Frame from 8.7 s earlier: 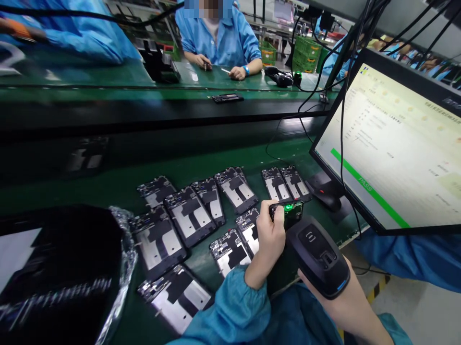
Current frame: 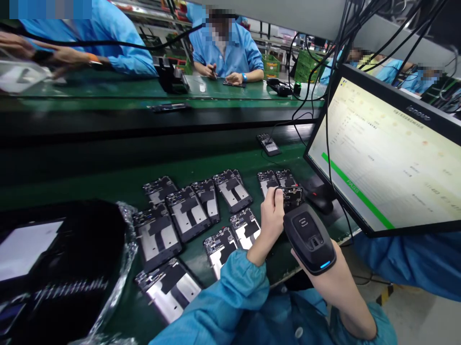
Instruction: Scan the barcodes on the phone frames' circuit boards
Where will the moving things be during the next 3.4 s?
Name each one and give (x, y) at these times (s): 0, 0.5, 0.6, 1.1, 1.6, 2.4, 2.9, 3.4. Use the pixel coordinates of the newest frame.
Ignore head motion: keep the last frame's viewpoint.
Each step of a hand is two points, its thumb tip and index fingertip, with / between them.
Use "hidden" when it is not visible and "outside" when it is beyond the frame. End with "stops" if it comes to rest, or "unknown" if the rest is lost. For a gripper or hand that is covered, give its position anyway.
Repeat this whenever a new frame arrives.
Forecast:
black handheld barcode scanner: (310, 239) (322, 242) (326, 244) (318, 257) (330, 266) (321, 224) (312, 220) (313, 227)
phone frame with circuit board: (290, 199) (291, 204) (291, 205) (300, 204) (300, 203) (304, 242) (293, 239) (297, 245)
flat silver phone battery: hidden hidden hidden hidden hidden outside (132, 264) (249, 212)
left hand: (280, 190)/(280, 201) (285, 194)/(285, 200) (287, 195)/(287, 200) (303, 200)/(298, 202) (303, 199)/(296, 199) (293, 215)/(288, 209) unknown
right hand: (299, 254)/(300, 240) (304, 257)/(308, 243) (308, 257)/(313, 242) (313, 269)/(312, 264) (320, 277)/(319, 271) (312, 232)/(307, 226) (309, 228)/(301, 218) (307, 244)/(299, 225)

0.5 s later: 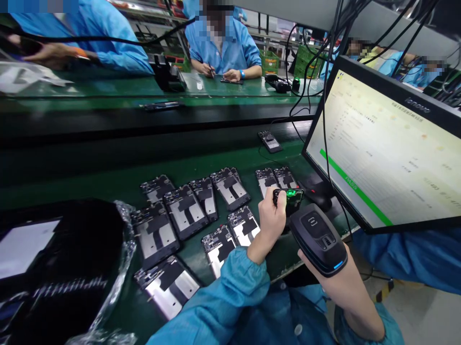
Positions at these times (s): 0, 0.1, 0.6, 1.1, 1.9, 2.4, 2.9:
black handheld barcode scanner: (318, 240) (323, 241) (314, 254) (326, 263) (319, 221) (310, 217) (310, 225)
phone frame with circuit board: (289, 201) (289, 203) (298, 202) (299, 201) (302, 240) (292, 237) (296, 243)
flat silver phone battery: hidden hidden hidden hidden outside (126, 263) (245, 210)
left hand: (281, 192)/(282, 198) (283, 192)/(284, 198) (300, 198)/(295, 200) (300, 196)/(293, 196) (291, 212)/(286, 206) unknown
right hand: (300, 254)/(305, 241) (304, 255)/(310, 240) (309, 266)/(308, 262) (315, 275)/(314, 268) (310, 229)/(306, 223) (307, 225)/(299, 216) (305, 241)/(297, 222)

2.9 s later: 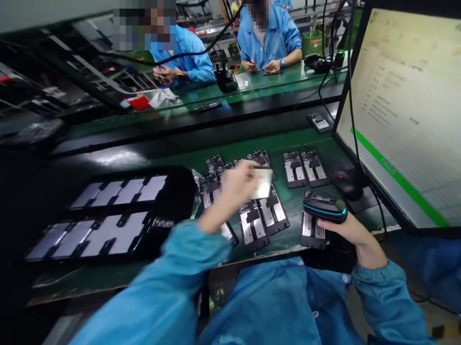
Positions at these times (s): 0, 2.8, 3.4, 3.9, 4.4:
black handheld barcode scanner: (326, 209) (298, 191) (275, 198) (334, 215) (347, 207)
phone frame with circuit board: (314, 228) (274, 122) stops
black computer mouse: (347, 185) (347, 185) (356, 199) (360, 197) (360, 197)
left hand: (240, 175)/(242, 175) (331, 222)/(325, 200) (300, 237)/(296, 222) (304, 250)/(311, 221) (269, 166)/(253, 156)
right hand: (316, 224)/(312, 205) (305, 210)/(311, 178) (353, 204)/(373, 195) (304, 231)/(315, 206) (318, 223)/(322, 225)

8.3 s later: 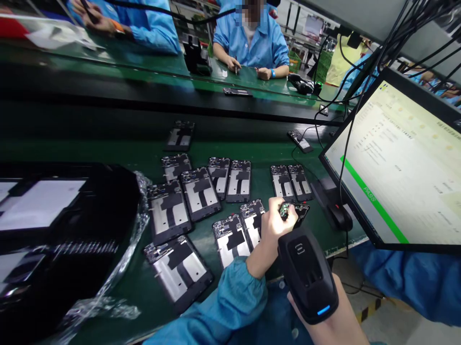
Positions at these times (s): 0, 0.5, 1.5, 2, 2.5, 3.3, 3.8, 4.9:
black handheld barcode scanner: (308, 274) (318, 283) (313, 234) (311, 220) (313, 229) (318, 218) (314, 212) (333, 235)
phone frame with circuit board: (294, 215) (298, 215) (299, 237) (299, 248) (314, 258) (304, 253) (304, 250) (273, 149)
flat silver phone battery: (45, 202) (45, 202) (45, 202) hidden hidden (293, 239) (301, 243) hidden
left hand: (290, 208)/(285, 205) (292, 205)/(285, 202) (244, 208)/(239, 197) unknown
right hand: (295, 288)/(296, 279) (300, 305)/(303, 306) unknown

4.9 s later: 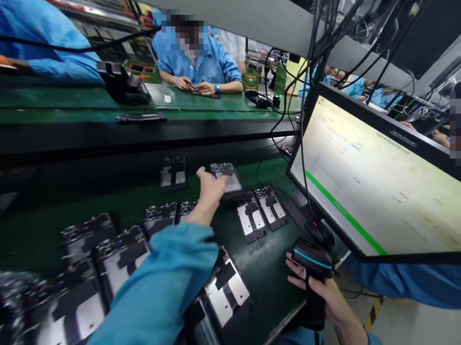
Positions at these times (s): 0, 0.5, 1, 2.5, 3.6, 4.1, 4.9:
black handheld barcode scanner: (312, 266) hidden hidden (273, 307) (271, 320) (286, 333) (314, 331)
phone frame with circuit board: (226, 179) (247, 158) stops
phone frame with circuit board: (174, 172) (175, 164) (173, 179) (241, 250) (233, 261) (234, 273) (258, 271)
left hand: (232, 178)/(207, 167) (192, 169)/(164, 170) (155, 177)/(170, 176) (238, 236)/(234, 245) (223, 244)/(221, 266) (223, 253)/(220, 276) (248, 254)/(240, 256)

